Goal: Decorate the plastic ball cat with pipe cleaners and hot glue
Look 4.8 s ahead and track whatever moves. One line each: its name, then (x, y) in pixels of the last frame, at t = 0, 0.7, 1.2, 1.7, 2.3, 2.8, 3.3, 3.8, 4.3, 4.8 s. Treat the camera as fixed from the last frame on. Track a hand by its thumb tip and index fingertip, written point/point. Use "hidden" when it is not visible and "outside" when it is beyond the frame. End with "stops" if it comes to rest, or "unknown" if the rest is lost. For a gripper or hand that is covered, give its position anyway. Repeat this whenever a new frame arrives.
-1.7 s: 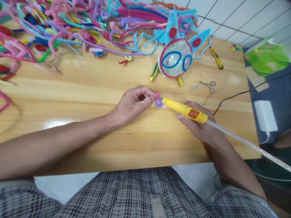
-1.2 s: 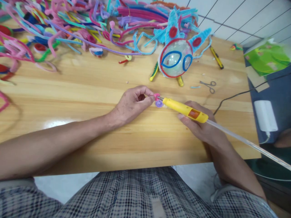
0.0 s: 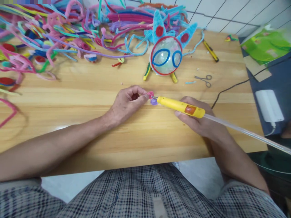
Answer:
yellow hot glue gun: (182, 107) (179, 106) (185, 104) (198, 94) (280, 70) (259, 76) (239, 82) stops
pink pipe cleaner coil: (151, 95) (151, 95) (151, 95) (155, 101) (153, 99) (151, 94) (149, 89) (149, 91) stops
left hand: (155, 96)/(149, 99) (154, 96)/(149, 99) (154, 96)/(148, 100) (153, 104)/(150, 105) (152, 102)/(151, 103) (150, 97)/(146, 98) (149, 91)/(144, 93) (150, 92)/(145, 95) (152, 93)/(145, 96) (152, 93)/(146, 97)
right hand: (176, 112)/(180, 111) (174, 111)/(178, 111) (177, 109)/(181, 110) (185, 101)/(191, 103) (250, 79)/(254, 77) unknown

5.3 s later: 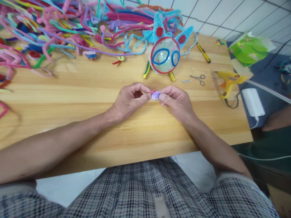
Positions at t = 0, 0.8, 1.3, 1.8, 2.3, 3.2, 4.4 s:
pink pipe cleaner coil: (153, 93) (159, 99) (158, 100) (156, 100) stops
left hand: (156, 96)/(150, 97) (155, 105)/(157, 105) (156, 104)/(156, 104) (156, 104)/(159, 99) (156, 104)/(159, 98) (157, 104)/(159, 95) (159, 102)/(156, 100)
right hand: (155, 94)/(159, 98) (156, 98)/(160, 98) (157, 99)/(159, 99) (159, 100)/(159, 100) (159, 97)/(159, 99) (155, 100)/(158, 99) (154, 98)/(156, 98)

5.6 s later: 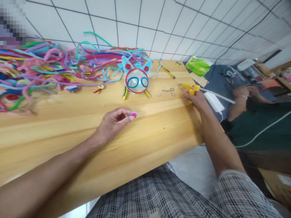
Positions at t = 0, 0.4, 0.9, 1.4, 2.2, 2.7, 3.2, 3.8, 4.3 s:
yellow hot glue gun: (191, 90) (182, 86) (159, 96) stops
right hand: (184, 94)/(187, 94) (174, 92)/(175, 92) (158, 101)/(157, 97) stops

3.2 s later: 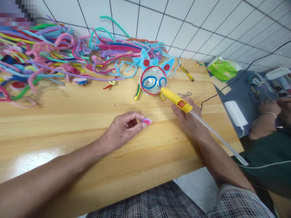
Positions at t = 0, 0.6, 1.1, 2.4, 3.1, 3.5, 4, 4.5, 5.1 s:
yellow hot glue gun: (176, 101) (179, 100) (178, 100) (215, 83) (217, 90) (217, 88) (217, 89) (217, 94) (212, 94)
left hand: (148, 124)/(147, 124) (147, 124)/(147, 124) (147, 124)/(147, 124) (155, 121)/(148, 118) (143, 106)/(136, 114) (139, 106)/(138, 105) (140, 107)/(140, 108) (139, 109)/(143, 110) (140, 109)/(144, 109)
right hand: (173, 106)/(172, 103) (174, 106)/(172, 102) (173, 106)/(173, 103) (208, 90)/(210, 92) (209, 93)/(210, 95) (210, 94)/(211, 96) (213, 95)/(212, 96) (211, 98)/(212, 98) (208, 98)/(212, 98)

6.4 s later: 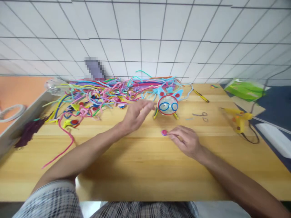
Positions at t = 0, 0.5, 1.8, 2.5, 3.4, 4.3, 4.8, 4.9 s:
left hand: (154, 104)/(158, 107) (137, 74)/(138, 79) (107, 81)/(106, 81) (128, 73)/(129, 84) (101, 77)/(104, 78) (111, 87)/(115, 83) (138, 94)/(142, 88) (137, 94)/(141, 89)

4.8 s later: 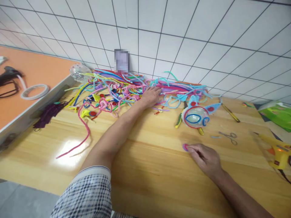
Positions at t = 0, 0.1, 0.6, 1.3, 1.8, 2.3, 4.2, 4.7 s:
left hand: (158, 95)/(163, 91) (157, 96)/(161, 91) (166, 89)/(170, 83) (172, 98)/(173, 91) (174, 99)/(173, 89) (175, 99)/(175, 88) (174, 97)/(174, 92) unknown
right hand: (189, 147)/(185, 150) (189, 147)/(185, 150) (188, 147)/(184, 150) (189, 146)/(186, 149) (201, 128)/(199, 130) (159, 85)/(161, 83) outside/(279, 54) unknown

